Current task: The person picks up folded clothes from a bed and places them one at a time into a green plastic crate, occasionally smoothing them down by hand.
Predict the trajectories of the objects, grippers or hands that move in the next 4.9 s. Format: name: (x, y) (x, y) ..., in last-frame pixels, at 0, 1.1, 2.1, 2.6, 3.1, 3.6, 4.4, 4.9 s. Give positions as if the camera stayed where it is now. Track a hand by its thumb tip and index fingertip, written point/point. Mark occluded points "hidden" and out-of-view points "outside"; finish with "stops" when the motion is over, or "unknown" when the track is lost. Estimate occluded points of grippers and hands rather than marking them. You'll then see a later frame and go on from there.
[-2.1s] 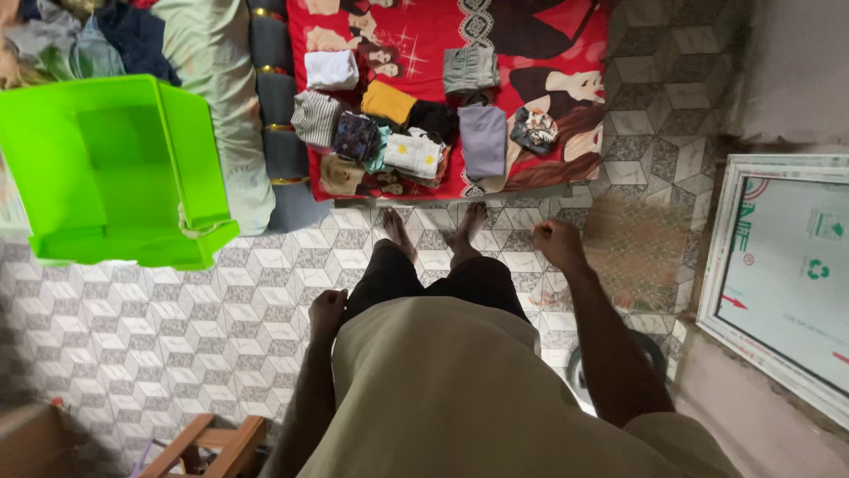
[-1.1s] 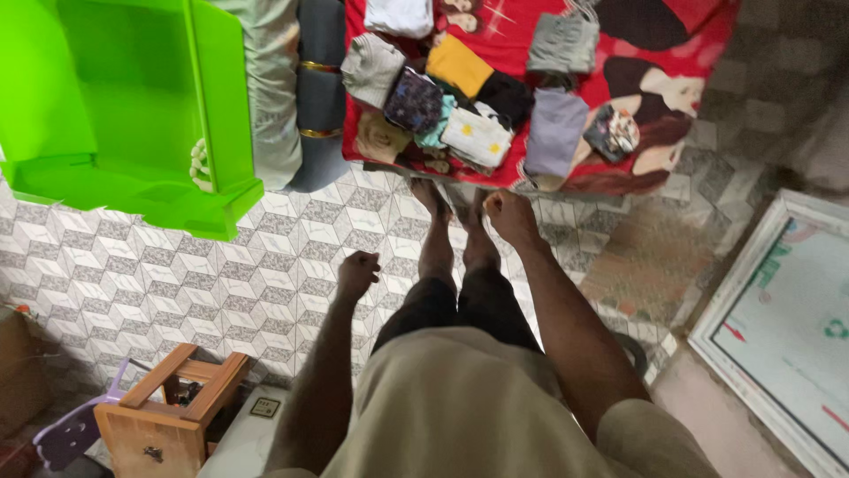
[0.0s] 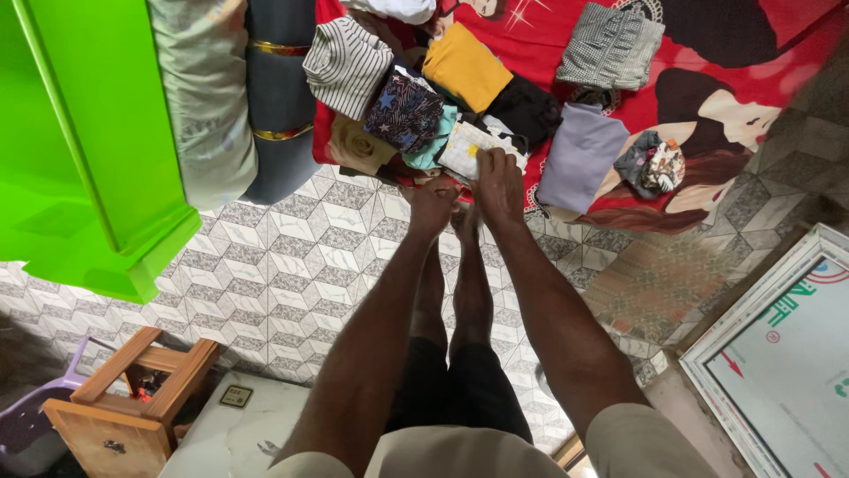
white cloth with yellow print: (478, 153) (492, 245) outside outside outside outside outside outside
left hand: (456, 188)/(455, 187) (487, 218)/(493, 206) (323, 434)/(308, 379) (194, 476)/(207, 418) outside/(31, 466) outside outside outside
right hand: (476, 185)/(481, 152) (515, 278)/(541, 251) outside/(303, 446) (136, 465)/(174, 406) outside outside outside outside

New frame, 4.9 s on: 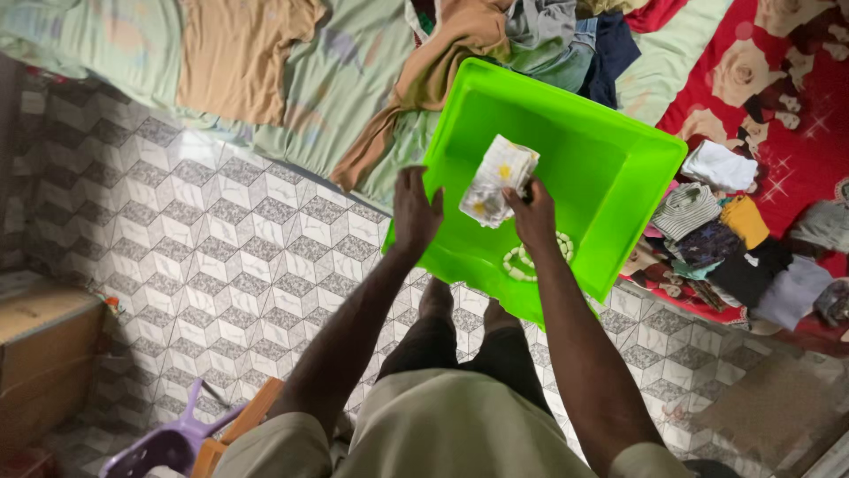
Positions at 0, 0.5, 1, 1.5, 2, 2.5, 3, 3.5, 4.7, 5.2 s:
white cloth with yellow print: (499, 181) (469, 126) (462, 121) (465, 117) (471, 114) (446, 120) stops
plain black folded garment: (739, 279) (739, 279) (739, 279) (739, 279) (739, 279) (739, 279) (739, 279) (739, 279) (710, 262) (775, 285)
left hand: (441, 191)/(425, 169) (430, 168)/(416, 139) (432, 166)/(413, 138) (430, 165)/(412, 140) (424, 168)/(419, 141) (457, 189)/(435, 150) (582, 281)/(592, 255) (681, 327)/(688, 317) (683, 316)/(684, 310) (711, 326)/(708, 308)
right hand: (505, 191)/(513, 181) (477, 132)/(484, 119) (464, 134)/(490, 106) (441, 151)/(453, 109) (440, 154)/(455, 113) (518, 236)/(538, 218) (685, 323)/(693, 315) (706, 295)/(704, 293) (706, 268)/(704, 272) (769, 293)/(773, 291)

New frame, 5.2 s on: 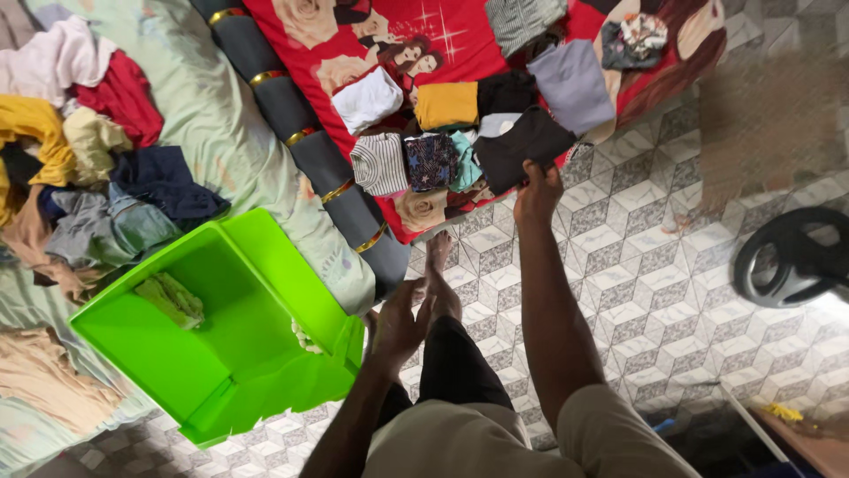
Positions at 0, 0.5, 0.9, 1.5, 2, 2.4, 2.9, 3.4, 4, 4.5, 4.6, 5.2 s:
plain black folded garment: (524, 149) (429, 287) (335, 383) (293, 469) (279, 477) (261, 463) (262, 465) (231, 376) (247, 289) (241, 285) (244, 283) (227, 294)
left hand: (433, 298)/(425, 280) (400, 299)/(397, 269) (313, 387)/(304, 372) outside/(251, 471) outside outside (220, 468)/(209, 448) (227, 401)/(230, 385) (249, 316)/(228, 307) (251, 336)/(235, 323) (262, 340)/(248, 322) (267, 346)/(250, 321)
right hand: (526, 161)/(535, 150) (449, 307)/(443, 272) (375, 378)/(352, 347) (298, 463)/(290, 437) (276, 477)/(273, 441) (271, 457)/(270, 431) outside/(239, 449) (220, 383)/(225, 372) (247, 291)/(249, 273) (264, 274)/(258, 259) (266, 274)/(262, 255) (229, 312)/(217, 302)

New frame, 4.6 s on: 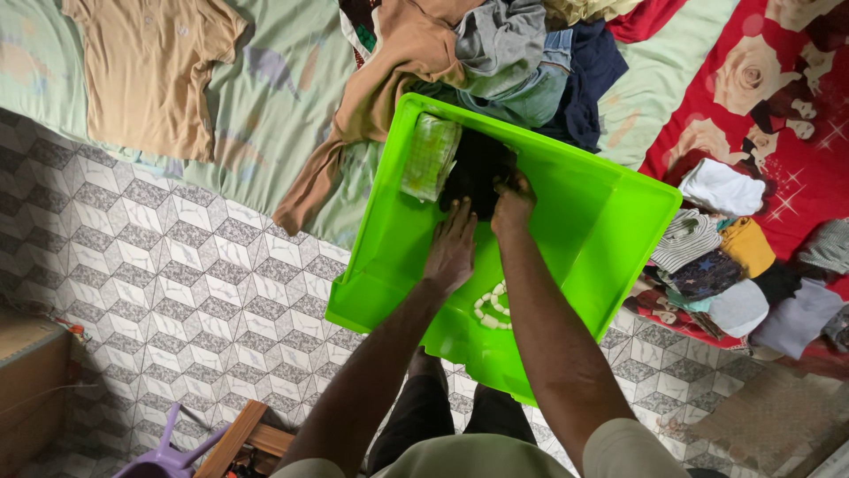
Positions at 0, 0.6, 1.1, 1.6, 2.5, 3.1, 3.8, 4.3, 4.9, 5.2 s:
plain black folded garment: (478, 171) (479, 172) (481, 167) (481, 168) (504, 156) stops
left hand: (470, 243)/(472, 215) (457, 250)/(462, 213) (456, 249)/(458, 219) (458, 255)/(458, 220) (473, 376)/(470, 371) (540, 416)/(533, 407) (600, 416)/(593, 404) (635, 416)/(627, 403) (732, 437)/(723, 428) (726, 421)/(717, 411)
right hand: (496, 183)/(509, 164) (484, 194)/(493, 176) (470, 209)/(475, 174) (465, 219)/(465, 190) (551, 373)/(554, 365) (633, 408)/(641, 400) (698, 468)/(703, 466) (738, 432)/(742, 432) (743, 348)/(746, 346) (705, 297)/(705, 295)

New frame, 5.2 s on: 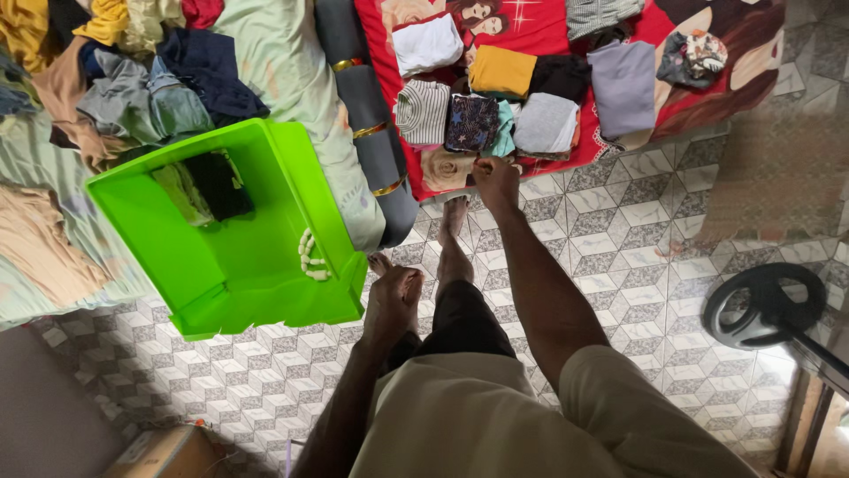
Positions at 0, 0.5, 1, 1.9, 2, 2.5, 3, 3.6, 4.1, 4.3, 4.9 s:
dark star-patterned garment: (472, 122) (469, 115) (468, 113) (488, 161) (486, 179) (364, 281) (229, 361) (216, 353) (209, 349) (216, 349) (268, 308)
left hand: (421, 278)/(417, 274) (421, 269)/(419, 265) (419, 265)/(416, 261) (442, 258)/(433, 236) (455, 259)/(438, 222) (385, 301)/(368, 256) (240, 335)/(248, 313) (204, 351)/(208, 327) (216, 357)/(227, 332) (221, 346)/(239, 327) (203, 326)/(220, 311)
right hand: (473, 166)/(479, 163) (453, 132)/(468, 127) (447, 125)/(475, 121) (489, 176)/(497, 165) (489, 194)/(496, 183) (366, 309)/(373, 294) (252, 355)/(246, 326) (234, 349)/(256, 316) (249, 342)/(260, 318) (247, 360)/(251, 315) (340, 248)/(322, 242)

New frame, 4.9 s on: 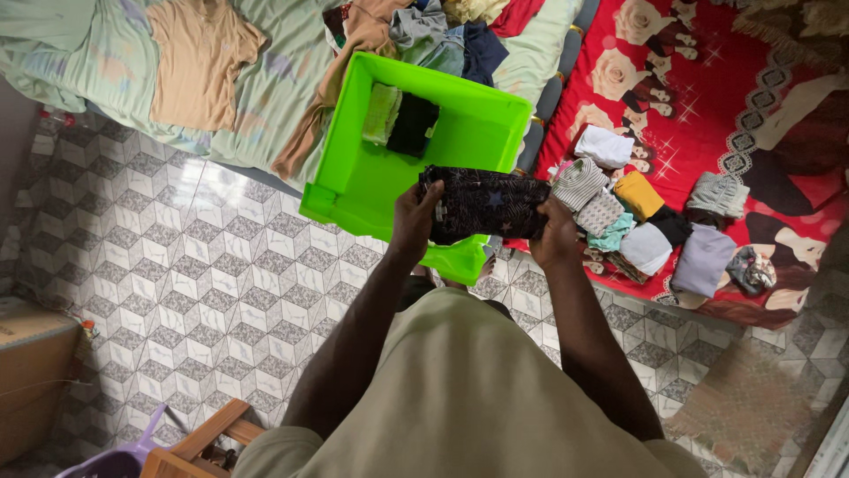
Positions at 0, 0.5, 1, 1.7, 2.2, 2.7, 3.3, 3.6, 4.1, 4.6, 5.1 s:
dark star-patterned garment: (486, 204) (481, 212) (457, 190) (439, 161) (431, 157) (453, 153) (461, 136) (459, 144) (458, 149) (460, 149) (467, 140)
left hand: (438, 183)/(445, 185) (452, 197)/(448, 183) (428, 187)/(426, 172) (436, 174)/(435, 167) (432, 177)/(431, 170) (433, 160)/(435, 153) (437, 147)/(435, 121) (434, 170)/(444, 145) (436, 166)/(440, 139) (438, 171)/(444, 140) (434, 187)/(445, 157)
right hand: (543, 205)/(533, 194) (517, 207)/(519, 191) (489, 189)/(499, 183) (445, 174)/(458, 163) (438, 168)/(443, 149) (475, 161)/(486, 154) (468, 159)/(487, 142) (455, 174)/(470, 153) stops

